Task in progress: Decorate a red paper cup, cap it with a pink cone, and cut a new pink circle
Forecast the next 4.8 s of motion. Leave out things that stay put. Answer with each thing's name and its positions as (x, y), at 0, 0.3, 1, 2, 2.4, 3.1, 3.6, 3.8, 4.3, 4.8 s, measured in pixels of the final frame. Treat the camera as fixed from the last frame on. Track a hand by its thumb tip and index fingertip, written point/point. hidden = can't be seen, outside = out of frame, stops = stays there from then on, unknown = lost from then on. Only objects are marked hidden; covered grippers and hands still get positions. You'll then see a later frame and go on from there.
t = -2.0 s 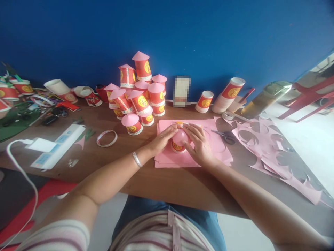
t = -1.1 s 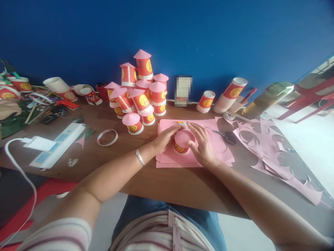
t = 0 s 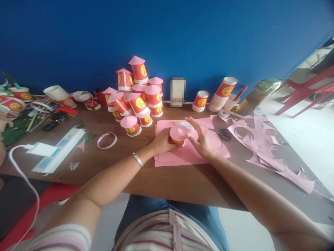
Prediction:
left hand: (185, 145)/(186, 135) (186, 149)/(183, 134) (187, 147)/(187, 132) (191, 140)/(192, 118) (194, 143)/(198, 130) (187, 141)/(189, 120) (186, 140)/(188, 121) stops
right hand: (185, 134)/(187, 117) (177, 141)/(183, 117) (190, 129)/(192, 115) (201, 126)/(206, 109) (201, 124)/(205, 109) (186, 136)/(186, 118) (186, 137)/(186, 120) (191, 130)/(192, 114) (189, 129)/(190, 115) (188, 131)/(189, 116)

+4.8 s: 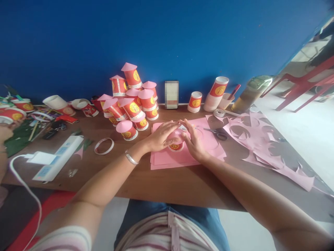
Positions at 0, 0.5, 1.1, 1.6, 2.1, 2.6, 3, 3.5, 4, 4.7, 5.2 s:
left hand: (178, 141)/(183, 123) (177, 141)/(182, 124) (175, 140)/(179, 123) (174, 139)/(178, 124) (171, 129)/(175, 121) (170, 132)/(175, 125) (171, 133)/(175, 125) (169, 134)/(174, 126) (173, 138)/(174, 127) (175, 142)/(175, 127) (183, 147)/(182, 134)
right hand: (181, 133)/(182, 118) (177, 138)/(180, 119) (178, 138)/(181, 119) (178, 140)/(179, 121) (177, 140)/(178, 121) (177, 140)/(179, 122) (177, 140)/(179, 122) (177, 140)/(179, 122) (177, 140)/(179, 122) (177, 140)/(178, 122) (173, 140)/(177, 119)

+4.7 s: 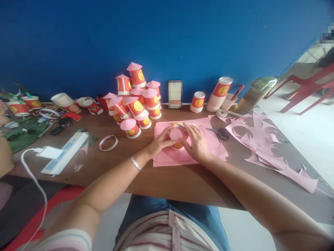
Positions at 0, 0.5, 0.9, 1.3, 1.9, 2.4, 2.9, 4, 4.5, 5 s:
red paper cup with pink cone roof: (177, 139) (178, 139) (177, 140) (178, 140) (175, 136) (173, 134) (171, 131) (116, 79) (130, 81) (130, 82)
left hand: (178, 140)/(178, 126) (186, 145)/(185, 133) (186, 146)/(186, 136) (186, 148)/(185, 140) (180, 145)/(175, 129) (178, 142)/(172, 129) (177, 140)/(170, 128) (123, 83)/(115, 76) (138, 87)/(129, 79) (138, 88)/(130, 81)
right hand: (180, 138)/(181, 121) (176, 138)/(180, 118) (179, 136)/(182, 117) (177, 138)/(181, 118) (188, 129)/(187, 122) (184, 136)/(180, 128) (182, 138)/(177, 133) (183, 142)/(175, 136) (181, 142)/(175, 140) (180, 142)/(176, 143)

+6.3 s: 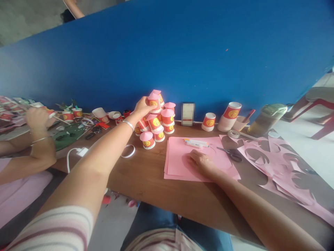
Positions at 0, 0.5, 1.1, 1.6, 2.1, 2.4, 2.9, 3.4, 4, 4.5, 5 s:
red paper cup with pink cone roof: (154, 102) (155, 101) (156, 100) (190, 137) (194, 144) (196, 143) (196, 143) (193, 144) (195, 143) (190, 149) (193, 145)
red paper cup with pink cone roof: (168, 116) (168, 116) (168, 116) (168, 116) (168, 116) (168, 116) (178, 132) (162, 100) (227, 143) stops
right hand: (190, 158)/(188, 160) (190, 158)/(188, 161) (192, 157)/(186, 152) (186, 156)/(195, 137) (188, 154)/(190, 143) (190, 152)/(193, 141) (190, 152)/(193, 143) (189, 154)/(190, 144) (190, 152)/(191, 142) (187, 161)/(184, 148) (191, 157)/(186, 145)

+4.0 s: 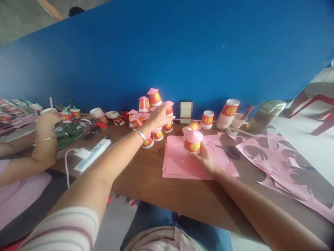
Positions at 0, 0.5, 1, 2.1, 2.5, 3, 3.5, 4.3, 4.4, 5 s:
red paper cup with pink cone roof: (193, 141) (188, 147) (191, 144) (160, 109) (153, 100) (150, 103) stops
red paper cup with pink cone roof: (193, 127) (193, 127) (193, 127) (193, 127) (193, 127) (193, 127) (193, 127) (220, 140) (219, 140) (183, 133)
left hand: (173, 117)/(170, 112) (205, 128)/(197, 130) (200, 127)/(196, 132) unknown
right hand: (188, 150)/(189, 140) (185, 159)/(182, 147) (188, 155)/(184, 143) (185, 157)/(182, 149) (183, 158)/(181, 153) (183, 158)/(181, 154) (183, 158)/(181, 154) (184, 159)/(181, 158) (184, 160)/(180, 159) (189, 148)/(188, 148)

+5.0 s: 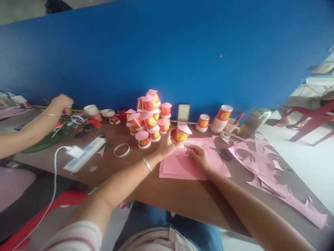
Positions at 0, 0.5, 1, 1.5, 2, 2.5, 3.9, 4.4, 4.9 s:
red paper cup with pink cone roof: (181, 135) (177, 136) (168, 115) (164, 116) stops
left hand: (184, 141)/(179, 132) (182, 144)/(172, 131) (177, 145)/(177, 141) (178, 146)/(179, 146) (178, 147)/(179, 148) (177, 146)/(180, 147) (171, 142)/(173, 147) (174, 143)/(175, 144) (171, 145)/(172, 140)
right hand: (186, 149)/(184, 149) (174, 137)/(176, 133) (165, 119)/(170, 114) (163, 120)/(168, 116) (163, 120)/(168, 115) (168, 123)/(172, 117) (182, 163)/(178, 155) (186, 158)/(182, 151) (182, 158)/(178, 153)

